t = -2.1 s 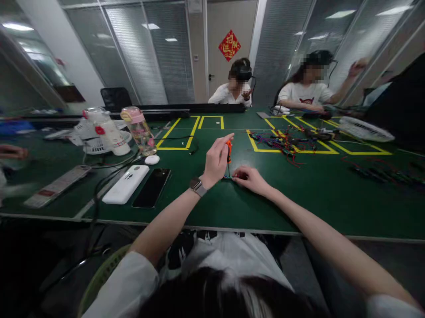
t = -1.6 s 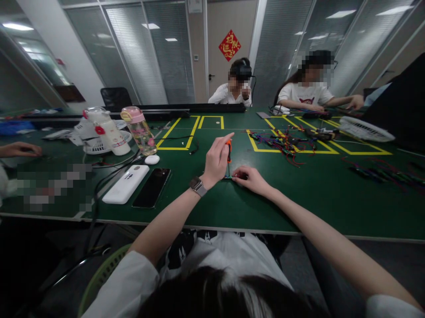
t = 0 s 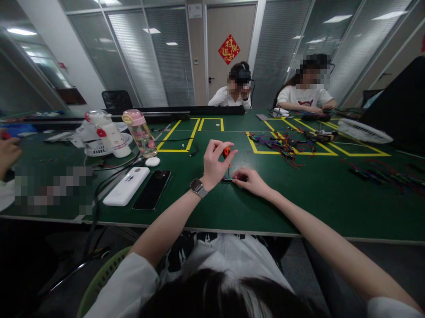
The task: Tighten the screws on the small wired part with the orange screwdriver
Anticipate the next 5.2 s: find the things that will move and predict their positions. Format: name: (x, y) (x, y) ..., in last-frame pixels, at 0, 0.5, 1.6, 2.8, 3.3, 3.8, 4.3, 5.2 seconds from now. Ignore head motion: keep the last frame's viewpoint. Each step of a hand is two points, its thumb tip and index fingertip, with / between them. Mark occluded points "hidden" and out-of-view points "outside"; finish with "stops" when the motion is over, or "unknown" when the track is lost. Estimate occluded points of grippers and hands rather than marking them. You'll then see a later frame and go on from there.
left hand: (236, 151)/(233, 145) (234, 151)/(234, 141) (227, 147)/(234, 138) (228, 146)/(235, 138) (231, 147)/(235, 142) (233, 148)/(233, 143) (230, 147)/(232, 138) (226, 147)/(234, 138)

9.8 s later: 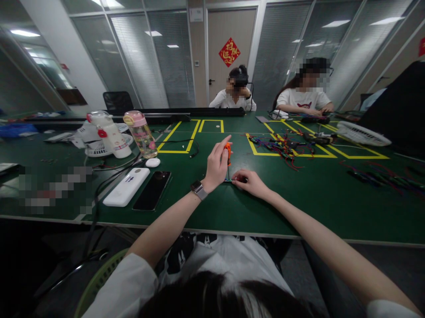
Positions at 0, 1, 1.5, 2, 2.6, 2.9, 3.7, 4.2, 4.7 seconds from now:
left hand: (227, 149)/(232, 137) (231, 150)/(232, 143) (234, 151)/(233, 145) (229, 149)/(232, 140) (227, 148)/(232, 139) (231, 150)/(236, 143) (233, 149)/(241, 140) (235, 150)/(242, 142) (237, 151)/(242, 143)

